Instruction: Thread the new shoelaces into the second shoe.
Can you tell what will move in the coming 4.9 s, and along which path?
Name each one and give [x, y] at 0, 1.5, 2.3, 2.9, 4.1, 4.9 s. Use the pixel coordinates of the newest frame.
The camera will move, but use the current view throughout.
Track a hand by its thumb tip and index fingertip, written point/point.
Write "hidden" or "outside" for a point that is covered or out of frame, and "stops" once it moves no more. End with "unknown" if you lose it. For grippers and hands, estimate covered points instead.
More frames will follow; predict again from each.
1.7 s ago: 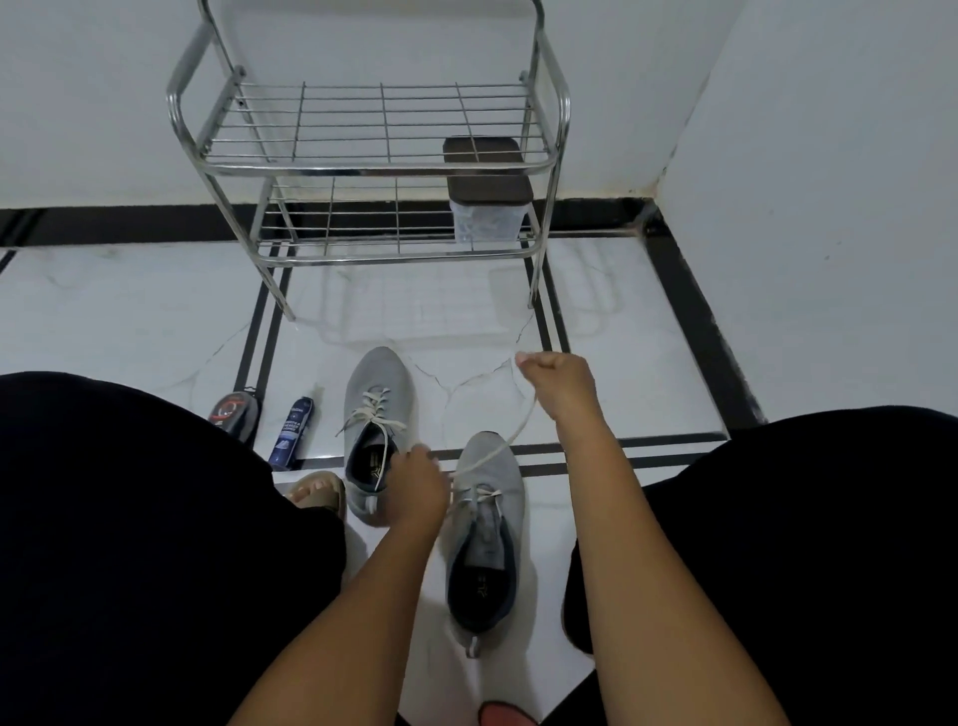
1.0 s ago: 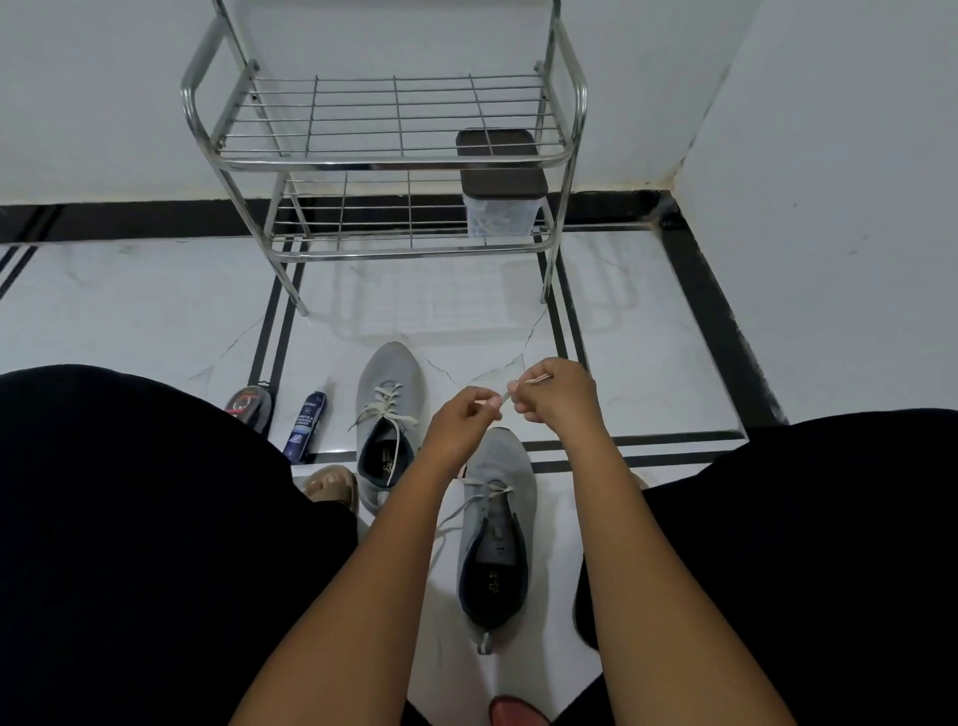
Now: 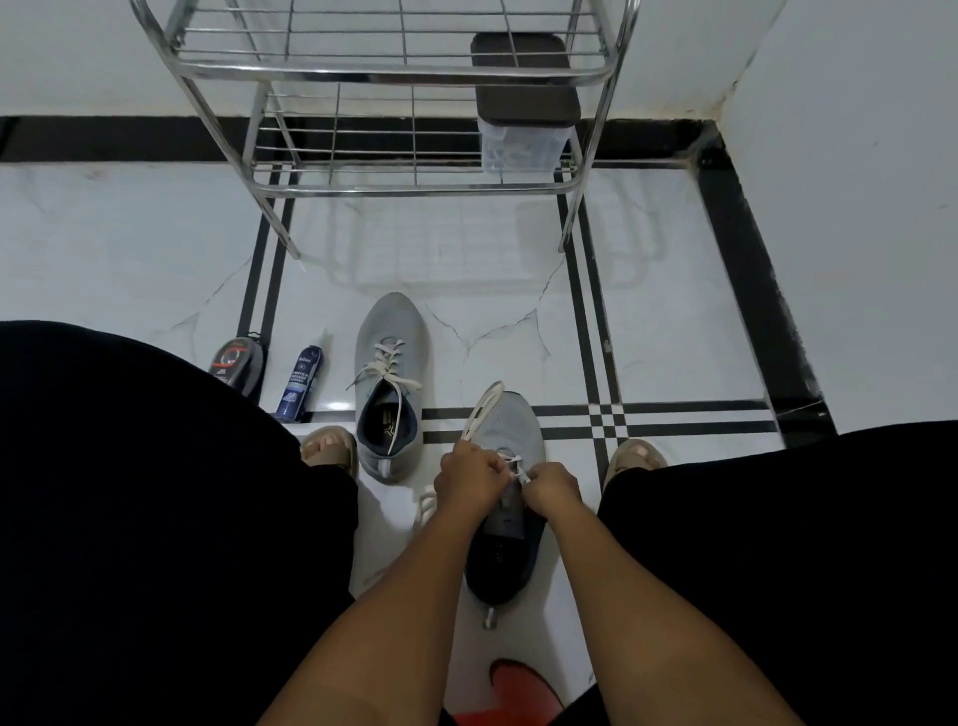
white shoelace: [501, 454] [510, 460] [506, 458] [504, 463] [499, 470] [492, 473]
left hand: [509, 470]/[510, 476] [509, 464]/[512, 463] [493, 471]/[459, 459] [483, 473]/[461, 469] [476, 468]/[470, 476] [461, 495]/[465, 490]
right hand: [525, 486]/[524, 489] [519, 472]/[515, 472] [572, 399]/[563, 404] [618, 451]/[647, 446] [523, 477]/[528, 472] [515, 462]/[510, 464]

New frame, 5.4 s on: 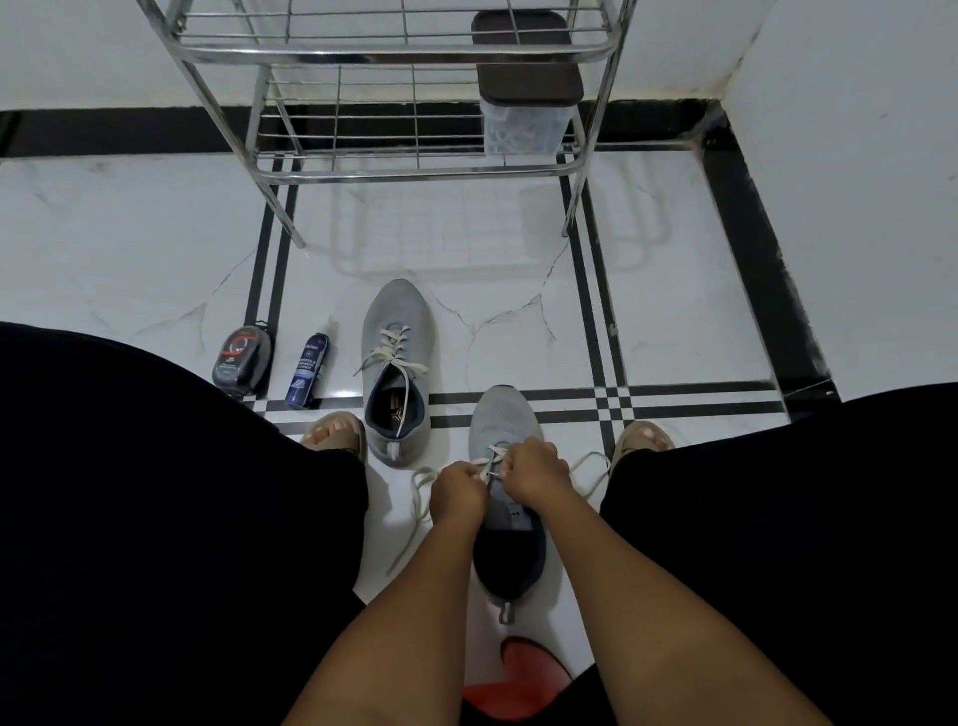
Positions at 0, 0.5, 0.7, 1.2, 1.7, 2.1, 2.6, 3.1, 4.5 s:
white shoelace: [493, 461] [497, 461] [506, 463] [512, 460] [499, 463] [498, 459] stops
left hand: [473, 474]/[479, 470] [479, 481]/[494, 478] [462, 467]/[463, 465] [481, 455]/[475, 475] [428, 418]/[417, 432] [450, 470]/[450, 476] [479, 456]/[468, 456] [485, 413]/[487, 419] [454, 396]/[464, 386]
right hand: [506, 465]/[507, 465] [509, 466]/[510, 456] [544, 483]/[548, 476] [535, 474]/[539, 470] [535, 485]/[543, 480] [532, 482]/[543, 477] [525, 479]/[533, 477] [501, 433]/[495, 438] [523, 397]/[504, 401]

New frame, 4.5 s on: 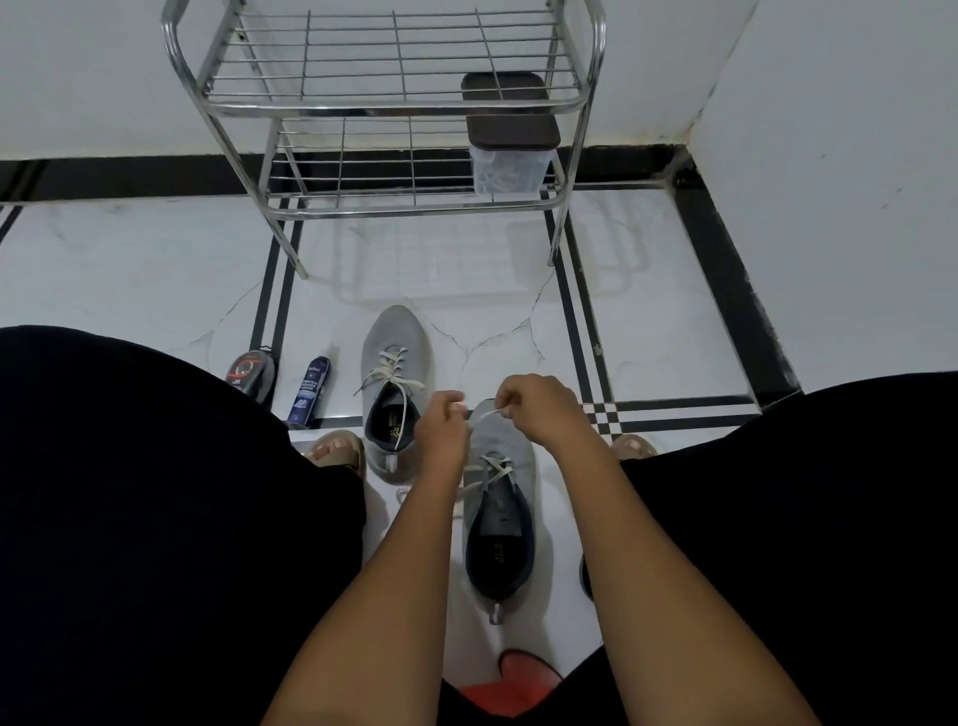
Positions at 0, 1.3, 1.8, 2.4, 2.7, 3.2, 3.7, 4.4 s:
grey sneaker: [500, 506] [500, 506] [507, 507] [509, 507] [512, 499] [498, 478] stops
white shoelace: [488, 463] [498, 466] [503, 471] [504, 470] [506, 464] [501, 444] [492, 450] [492, 452]
left hand: [450, 407]/[459, 398] [481, 453]/[484, 465] [495, 478]/[500, 486] [498, 473]/[505, 483] [504, 472]/[507, 471] [472, 486]/[435, 474] [459, 481]/[440, 476] [456, 461]/[442, 468]
right hand: [513, 406]/[497, 410] [508, 476]/[519, 479] [528, 495]/[519, 492] [525, 493]/[516, 494] [519, 488]/[515, 486] [662, 317]/[658, 321] [609, 469]/[613, 479] [531, 452]/[547, 460]

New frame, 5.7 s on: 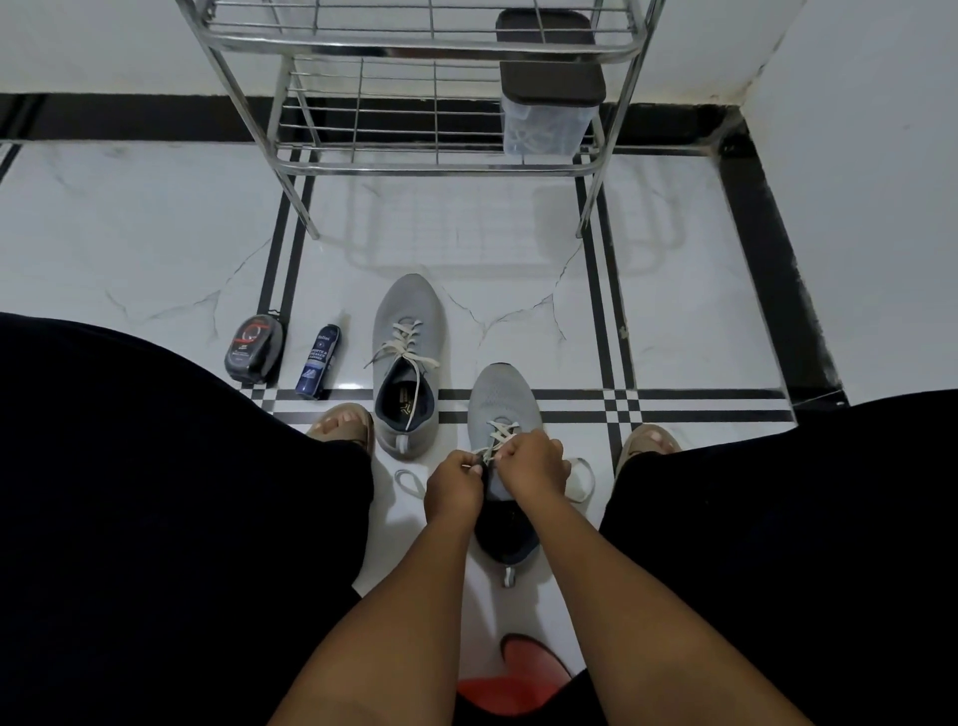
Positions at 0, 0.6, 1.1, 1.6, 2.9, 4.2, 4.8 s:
grey sneaker: [497, 470] [503, 470] [504, 450] [503, 449] [512, 443] [512, 444] [514, 457]
white shoelace: [498, 437] [502, 445] [494, 422] [503, 422] [507, 420] [508, 420] [485, 438]
left hand: [472, 466]/[476, 462] [475, 460]/[477, 466] [467, 345]/[473, 375] [487, 440]/[482, 464] [483, 425]/[476, 441] [491, 434]/[488, 452] [494, 393]/[493, 394]
right hand: [509, 446]/[505, 448] [535, 465]/[543, 440] [527, 467]/[532, 467] [532, 455]/[531, 453] [543, 450]/[547, 449] [536, 448]/[542, 449] [489, 415]/[483, 409]

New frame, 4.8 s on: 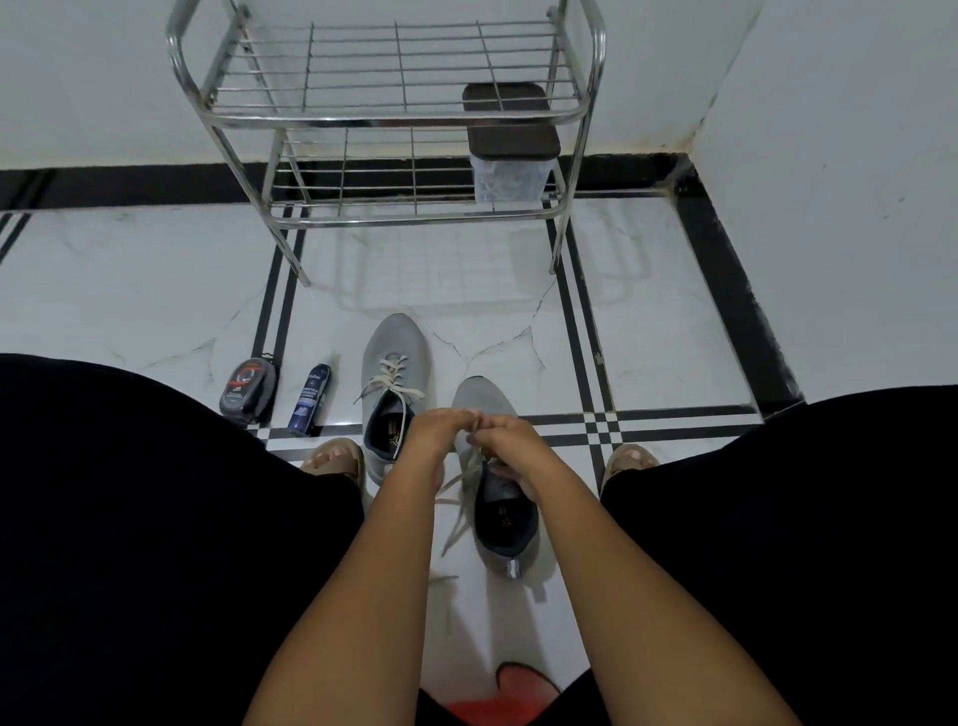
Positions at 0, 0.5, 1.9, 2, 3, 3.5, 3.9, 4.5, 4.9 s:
white shoelace: [469, 461] [485, 443] [493, 445] stops
left hand: [475, 418]/[475, 420] [419, 429]/[427, 430] [497, 457]/[498, 461] [498, 458]/[501, 463] [498, 454]/[504, 458] [472, 471]/[434, 463] [468, 476]/[458, 470] [455, 461]/[461, 471] [487, 456]/[463, 468]
right hand: [471, 438]/[465, 433] [541, 428]/[542, 436] [530, 479]/[522, 477] [531, 481]/[522, 478] [515, 466]/[512, 460] [684, 386]/[677, 386] [534, 465]/[530, 471] [535, 461]/[529, 469] [563, 406]/[561, 393]

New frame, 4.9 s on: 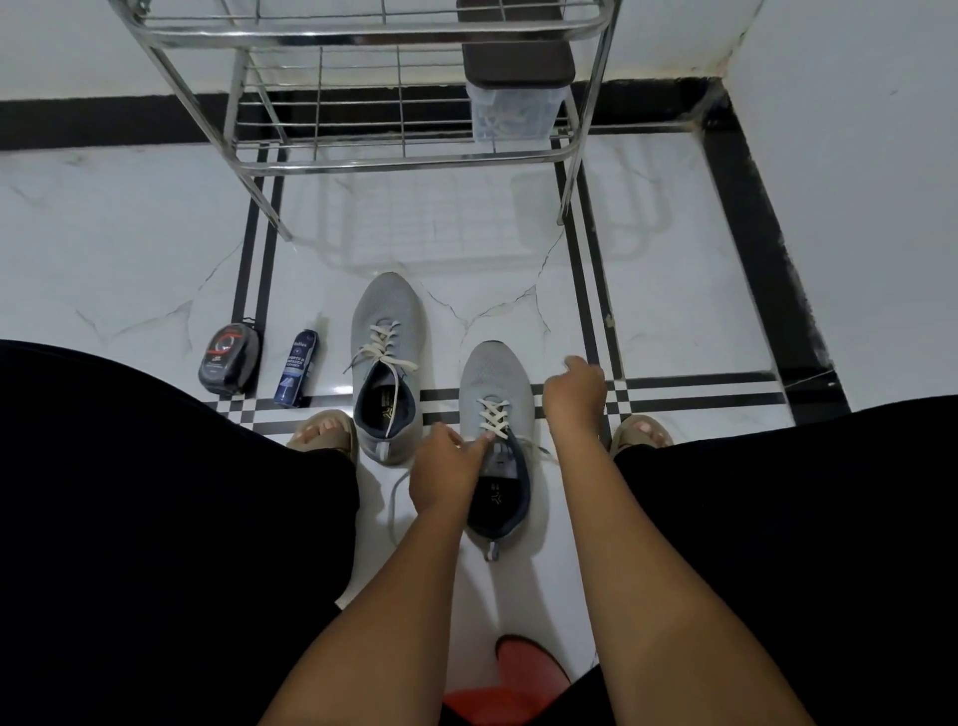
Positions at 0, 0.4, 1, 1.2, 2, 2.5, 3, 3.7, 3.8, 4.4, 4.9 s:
white shoelace: [495, 421] [491, 417] [491, 420] [492, 418] [490, 422] [489, 422] [476, 431] [486, 425] [484, 424] [474, 423] [468, 424]
left hand: [487, 434]/[461, 446] [463, 462]/[462, 456] [463, 462]/[465, 456] [460, 459]/[464, 456] [468, 453]/[479, 452] [462, 460]/[465, 460] [369, 304]/[387, 320] [439, 446]/[425, 440] [450, 437]/[449, 424] [469, 392]/[476, 396] [472, 376]/[476, 383]
right hand: [570, 380]/[567, 365] [492, 442]/[480, 449] [497, 451]/[485, 453] [493, 448]/[483, 453] [500, 455]/[508, 400] [503, 458]/[535, 421] [518, 490]/[531, 491] [518, 445]/[515, 453] [515, 445]/[512, 453] [483, 414]/[477, 417] [461, 403]/[456, 404]

